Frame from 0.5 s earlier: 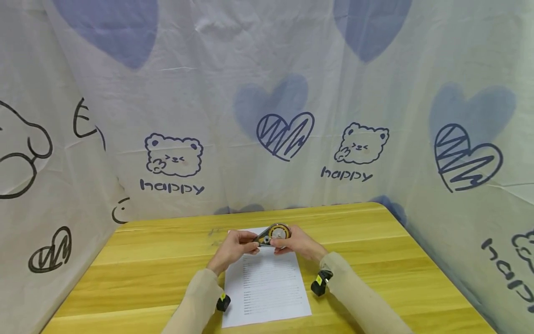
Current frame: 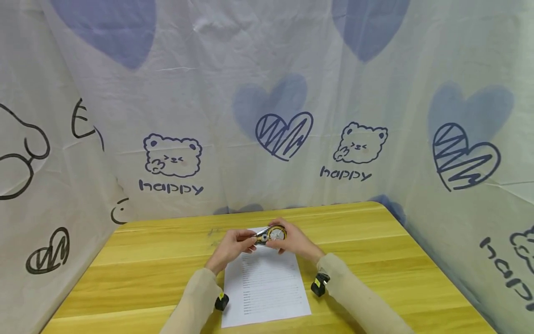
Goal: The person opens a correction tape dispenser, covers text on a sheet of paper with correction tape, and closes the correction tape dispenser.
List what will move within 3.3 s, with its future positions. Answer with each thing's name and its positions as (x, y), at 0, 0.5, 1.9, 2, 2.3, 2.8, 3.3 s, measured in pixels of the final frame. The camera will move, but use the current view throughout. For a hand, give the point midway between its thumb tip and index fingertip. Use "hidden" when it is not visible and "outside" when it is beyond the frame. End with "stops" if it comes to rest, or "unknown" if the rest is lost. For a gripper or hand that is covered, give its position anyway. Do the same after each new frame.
correction tape dispenser: (271, 235) (268, 240) (301, 237) (305, 236) (317, 234) (327, 233) (331, 232)
left hand: (256, 233) (256, 234) (237, 236) (236, 237) (233, 238) stops
right hand: (265, 231) (265, 238) (300, 235) (304, 234) (314, 232) (324, 231) (329, 232)

